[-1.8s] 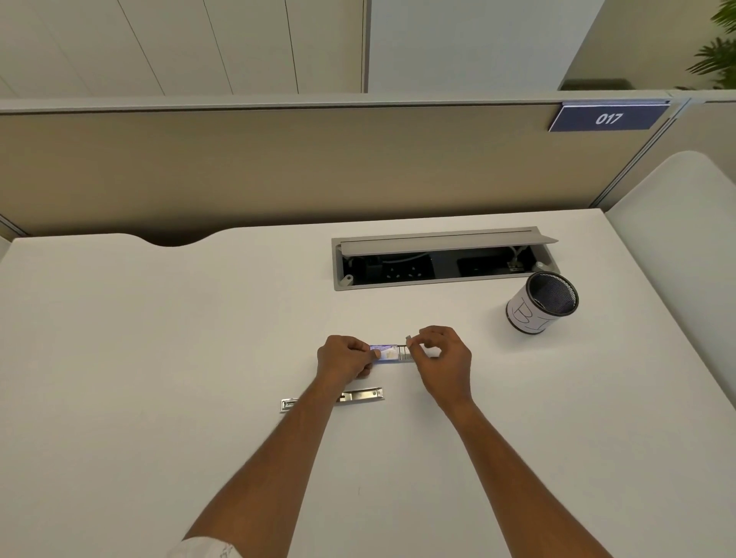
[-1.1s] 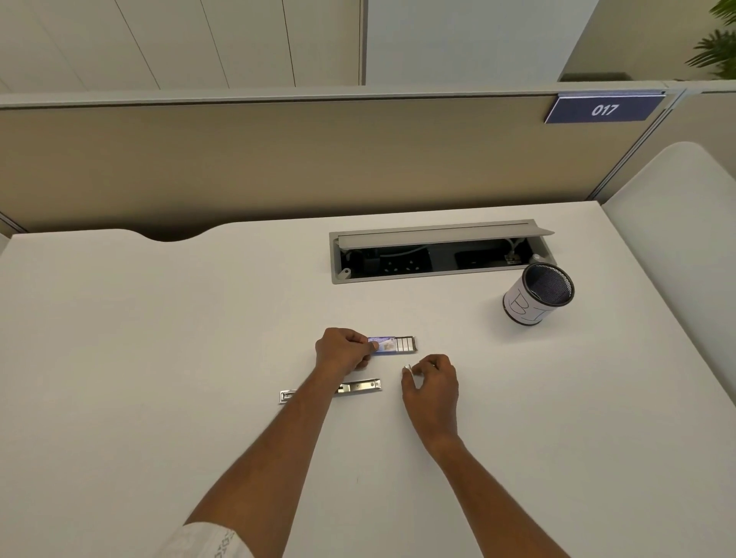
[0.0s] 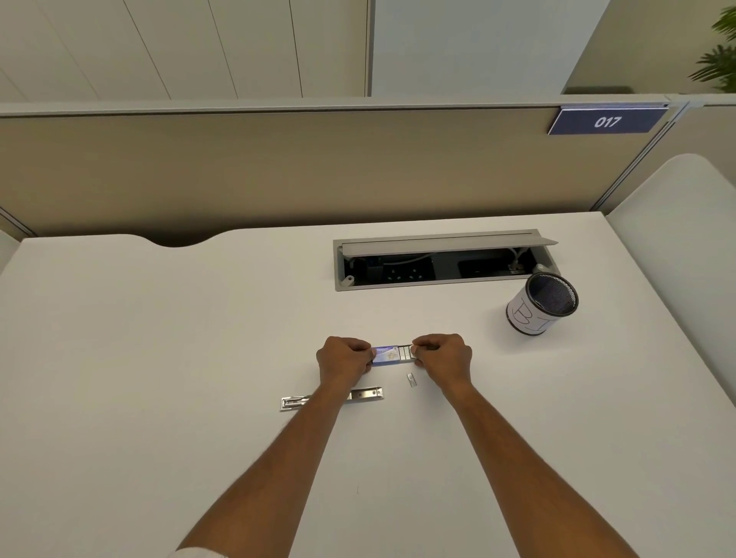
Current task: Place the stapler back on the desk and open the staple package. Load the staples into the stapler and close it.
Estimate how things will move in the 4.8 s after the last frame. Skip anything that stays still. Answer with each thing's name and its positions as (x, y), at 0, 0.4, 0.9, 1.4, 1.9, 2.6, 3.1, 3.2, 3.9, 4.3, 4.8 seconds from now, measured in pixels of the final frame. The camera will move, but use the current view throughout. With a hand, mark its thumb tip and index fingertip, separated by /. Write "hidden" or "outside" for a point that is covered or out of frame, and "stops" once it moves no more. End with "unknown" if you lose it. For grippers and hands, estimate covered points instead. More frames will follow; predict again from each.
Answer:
silver metal stapler: (348, 397) (348, 397) (348, 397) (348, 397) (348, 397) (348, 397) (348, 397) (348, 397) (323, 416) (321, 433) (321, 429)
small blue staple box: (389, 354) (393, 340) (395, 332) (399, 315) stops
left hand: (373, 353)/(373, 350) (378, 340)/(375, 331) (382, 333)/(380, 326) (385, 317)/(382, 309) (385, 317)/(374, 305) (389, 313)/(382, 313) (341, 303)/(346, 303) (327, 311)/(331, 316) (293, 420)/(292, 400) (291, 426)/(297, 413) (292, 405)/(293, 388)
right hand: (415, 351)/(413, 345) (418, 339)/(414, 334) (410, 330)/(408, 325) (419, 311)/(415, 307) (420, 313)/(418, 304) (420, 316)/(418, 309) (399, 337)/(398, 329) (389, 353)/(388, 343) (367, 407)/(359, 393) (371, 418)/(363, 414) (385, 412)/(377, 407)

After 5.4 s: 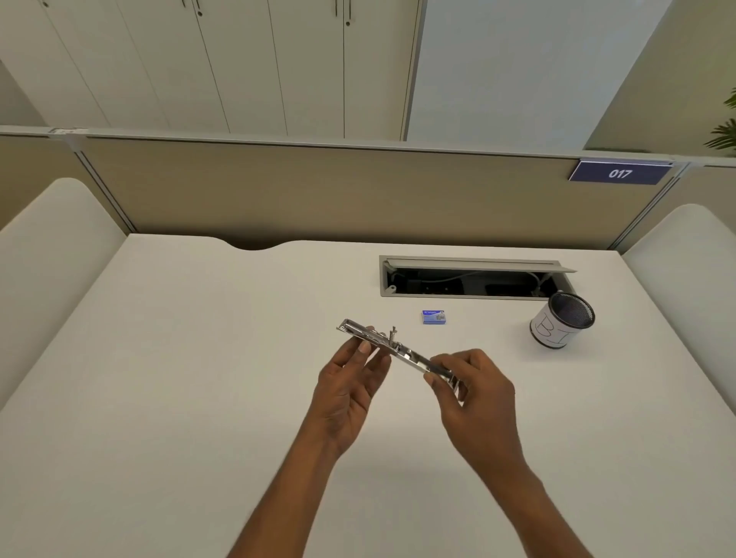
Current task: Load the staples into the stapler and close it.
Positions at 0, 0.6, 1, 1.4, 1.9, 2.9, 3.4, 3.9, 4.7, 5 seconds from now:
silver metal stapler: (400, 352) (386, 370) (389, 376) (392, 378) (393, 377) (394, 376) (399, 380) (391, 395) (387, 404) (389, 407)
strip of staples: (445, 373) (445, 373) (445, 373) (445, 366) (446, 364) (410, 337) (389, 337) (381, 351) hidden hidden
left hand: (372, 348)/(376, 332) (373, 351)/(383, 340) (372, 354)/(381, 343) (373, 359)/(382, 347) (374, 357)/(383, 346) (380, 355)/(387, 345) (388, 351)/(398, 344) (383, 360)/(394, 354) (384, 368)/(397, 361) (387, 370)/(398, 365)
right hand: (431, 376)/(430, 366) (395, 411)/(402, 397) (451, 361)/(450, 354) (441, 369)/(449, 362) (448, 366)/(448, 363) (410, 331)/(409, 324) (392, 328)/(392, 315) (387, 349)/(383, 336) (383, 366)/(383, 358) (390, 370)/(383, 359)

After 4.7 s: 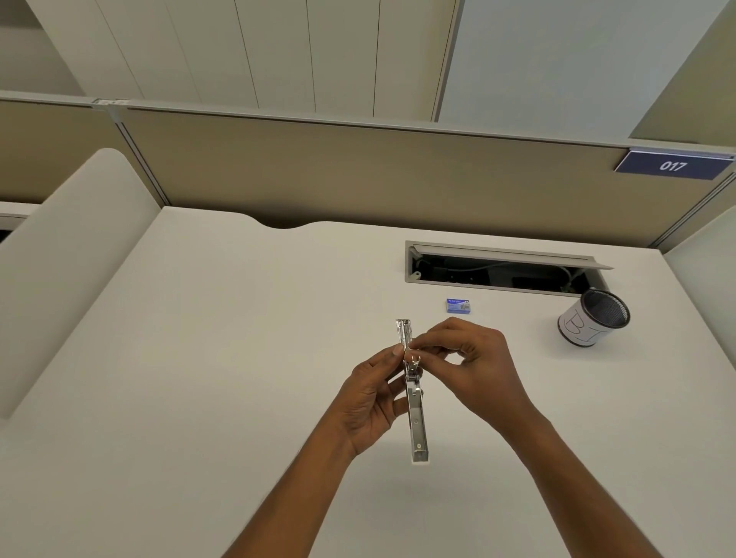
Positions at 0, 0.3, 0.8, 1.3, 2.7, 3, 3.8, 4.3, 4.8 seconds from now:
silver metal stapler: (414, 389) (415, 392) (418, 394) (420, 397) (427, 403) (424, 401) (422, 397) (429, 394) (426, 393)
left hand: (412, 353)/(423, 348) (415, 356)/(424, 352) (419, 356)/(428, 353) (422, 362)/(430, 357) (427, 370)/(435, 363) (423, 365)/(431, 359) (418, 363)/(426, 356) (425, 359)/(433, 351) (422, 360)/(429, 350)
right hand: (411, 352)/(412, 343) (417, 356)/(411, 345) (421, 362)/(416, 354) (420, 361)/(409, 354) (417, 335)/(417, 344) (420, 336)/(419, 323) (422, 335)/(419, 324) (427, 355)/(420, 343) (418, 351)/(409, 340)

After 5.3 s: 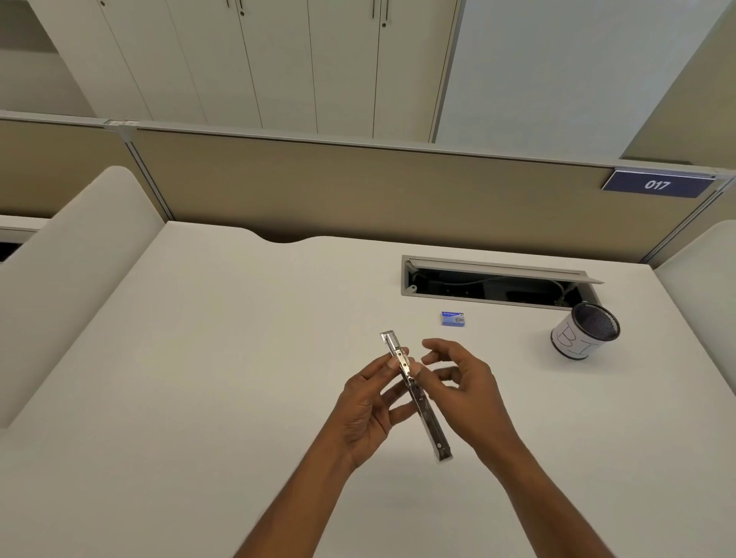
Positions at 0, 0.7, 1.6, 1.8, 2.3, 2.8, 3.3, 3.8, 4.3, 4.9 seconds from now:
silver metal stapler: (416, 394) (413, 374) (406, 368) (407, 367) (406, 376) (405, 377) (414, 378) (422, 375) (428, 372) (424, 377)
left hand: (408, 362)/(414, 352) (383, 356)/(386, 343) (402, 355)/(409, 355) (400, 358)/(409, 358) (401, 360)/(408, 363) (397, 361)/(411, 371) (407, 363)/(422, 386) (409, 362)/(420, 357) (415, 377)/(414, 364) (407, 371)/(410, 354)
right hand: (414, 362)/(421, 341) (427, 391)/(429, 370) (407, 371)/(395, 353) (403, 367)/(392, 348) (402, 378)/(391, 359) (403, 378)/(391, 382) (397, 384)/(389, 369) (404, 378)/(398, 349) (409, 377)/(417, 342) (410, 372)/(409, 350)

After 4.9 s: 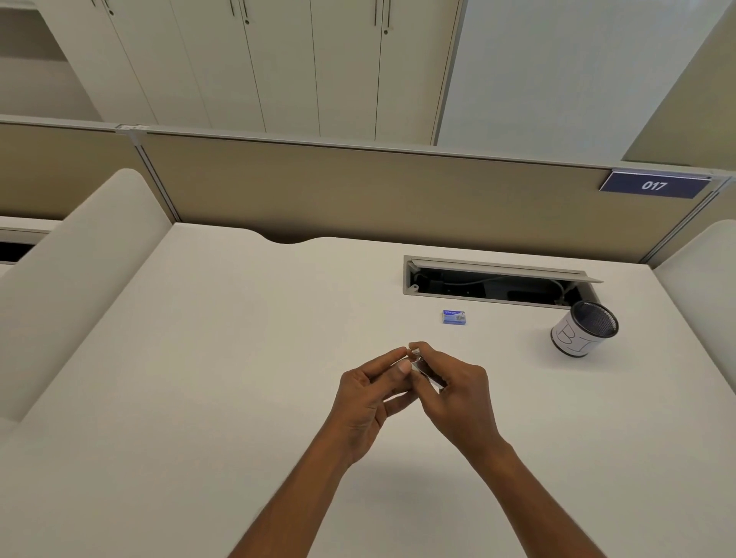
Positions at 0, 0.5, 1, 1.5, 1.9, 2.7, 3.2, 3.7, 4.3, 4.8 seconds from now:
silver metal stapler: (425, 368) (430, 360) (425, 374) (411, 377) (423, 370) (422, 367) (422, 364) (427, 359) (425, 348) (423, 333)
left hand: (409, 362)/(412, 347) (400, 343)/(409, 341) (411, 363)/(413, 377) (403, 348)/(400, 377) (407, 358)/(406, 379) (407, 352)/(415, 363) (409, 353)/(417, 362) (413, 363)/(417, 356) (401, 341)/(406, 337) (401, 319)/(405, 317)
right hand: (412, 363)/(411, 343) (414, 354)/(410, 341) (409, 369)/(404, 355) (390, 385)/(401, 353) (398, 376)/(408, 345) (404, 363)/(412, 361) (408, 364)/(415, 359) (410, 365)/(415, 334) (429, 363)/(428, 356) (422, 345)/(426, 339)

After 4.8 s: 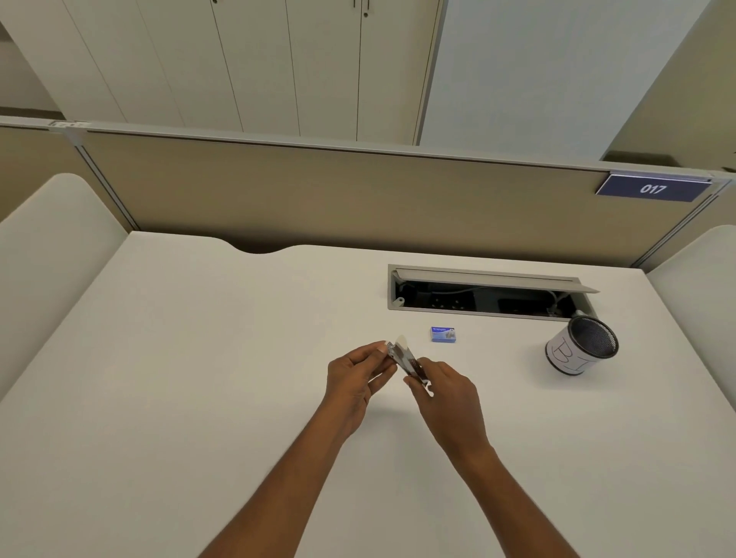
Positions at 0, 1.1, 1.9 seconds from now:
silver metal stapler: (409, 365) (412, 341) (412, 343)
left hand: (385, 350)/(390, 346) (408, 352)/(421, 337) (409, 355)/(413, 340)
right hand: (409, 378)/(414, 371) (415, 351)/(412, 361) (411, 366)/(416, 371)

